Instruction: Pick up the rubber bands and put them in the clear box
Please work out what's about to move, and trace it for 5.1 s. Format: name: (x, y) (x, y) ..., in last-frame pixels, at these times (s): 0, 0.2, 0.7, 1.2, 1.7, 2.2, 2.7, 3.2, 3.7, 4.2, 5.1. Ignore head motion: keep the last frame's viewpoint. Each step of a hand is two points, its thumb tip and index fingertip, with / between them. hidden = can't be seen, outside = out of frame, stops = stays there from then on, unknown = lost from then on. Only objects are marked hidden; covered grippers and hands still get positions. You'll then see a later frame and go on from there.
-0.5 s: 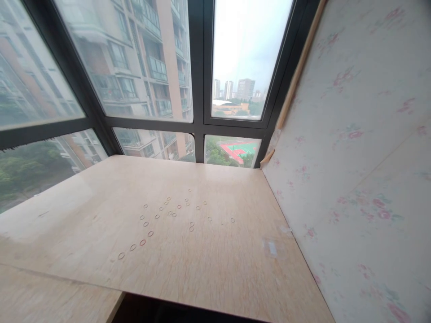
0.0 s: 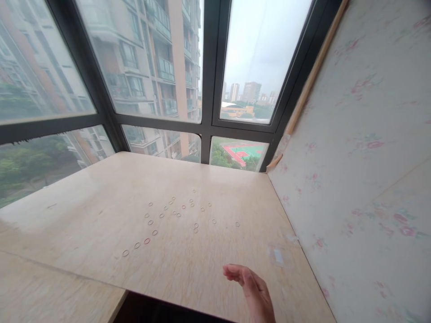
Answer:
dark rubber band: (196, 231) (196, 231) (196, 231) (196, 231) (196, 232) (196, 233) (210, 235) (264, 234) (278, 240) hidden hidden
right hand: (246, 271)/(229, 270) (235, 270)/(221, 275) (233, 272)/(223, 278) (231, 268)/(224, 277) (233, 263)/(226, 273) (234, 264)/(226, 273) (231, 268)/(225, 277) (241, 261)/(237, 276) (248, 259)/(241, 261) (246, 262)/(240, 264) (214, 231)/(210, 233)

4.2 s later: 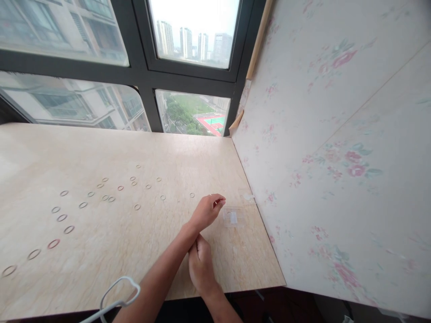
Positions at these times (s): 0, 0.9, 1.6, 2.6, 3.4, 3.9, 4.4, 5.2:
dark rubber band: (137, 207) (137, 207) (143, 216) (186, 200) (237, 206) hidden hidden hidden
thin dark rubber band: (148, 187) (148, 187) (148, 187) (148, 187) (148, 187) (148, 187) (148, 187) (170, 199)
right hand: (191, 238)/(184, 242) (139, 215)/(136, 219) (142, 214)/(144, 216) (179, 200)/(186, 201) (238, 209)/(236, 206) (222, 240)/(219, 235) stops

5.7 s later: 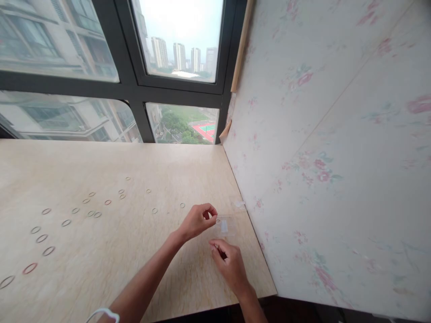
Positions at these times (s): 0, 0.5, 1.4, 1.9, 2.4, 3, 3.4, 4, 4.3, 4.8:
thin brownish rubber band: (121, 191) (121, 191) (121, 191) (121, 191) (125, 195) (126, 197) (153, 212) (166, 221) (175, 227) (205, 230)
left hand: (215, 217)/(216, 219) (219, 216)/(222, 219) (163, 221)/(171, 217) (160, 223)/(167, 224) unknown
right hand: (214, 247)/(208, 245) (214, 248)/(207, 245) (192, 250)/(196, 261) (116, 191)/(120, 194) (119, 193)/(126, 192) (124, 198)/(130, 199) (150, 210)/(157, 213) (167, 222)/(167, 223) (176, 227)/(175, 229) (203, 232)/(203, 235)

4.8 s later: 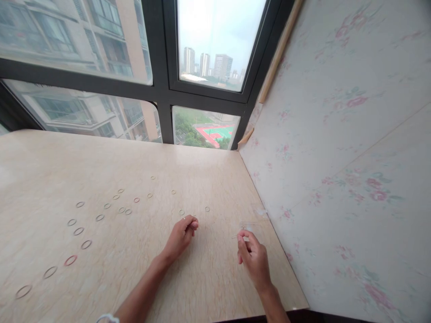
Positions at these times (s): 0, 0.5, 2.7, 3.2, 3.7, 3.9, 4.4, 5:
thin brownish rubber band: (238, 235) (256, 226) hidden hidden hidden hidden hidden hidden
dark brown rubber band: (24, 292) (24, 292) (24, 292) (21, 298) (90, 263) (155, 239) (246, 222) hidden
left hand: (197, 223)/(196, 232) (200, 223)/(198, 232) (7, 303)/(17, 302) outside (83, 265)/(79, 270) (144, 242)/(140, 245) (244, 223)/(246, 222) (239, 224)/(244, 221)
right hand: (238, 238)/(235, 240) (257, 226)/(253, 226) unknown

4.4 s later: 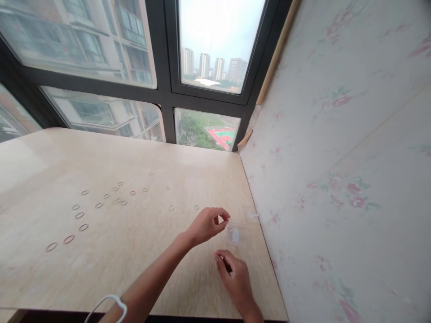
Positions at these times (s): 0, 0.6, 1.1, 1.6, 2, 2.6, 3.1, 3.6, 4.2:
dark gray rubber band: (51, 247) (51, 247) (51, 247) (51, 247) (51, 247) (53, 253) (85, 233) (151, 220) (232, 223)
left hand: (226, 223)/(228, 223) (223, 224)/(229, 221) (174, 228)/(178, 227) unknown
right hand: (218, 256)/(213, 258) (219, 257)/(213, 259) (213, 257)/(211, 257) (93, 242)/(95, 243) (46, 249)/(48, 245) (55, 250)/(62, 248) (90, 231)/(86, 229) (149, 218)/(150, 231) (233, 225)/(232, 221)

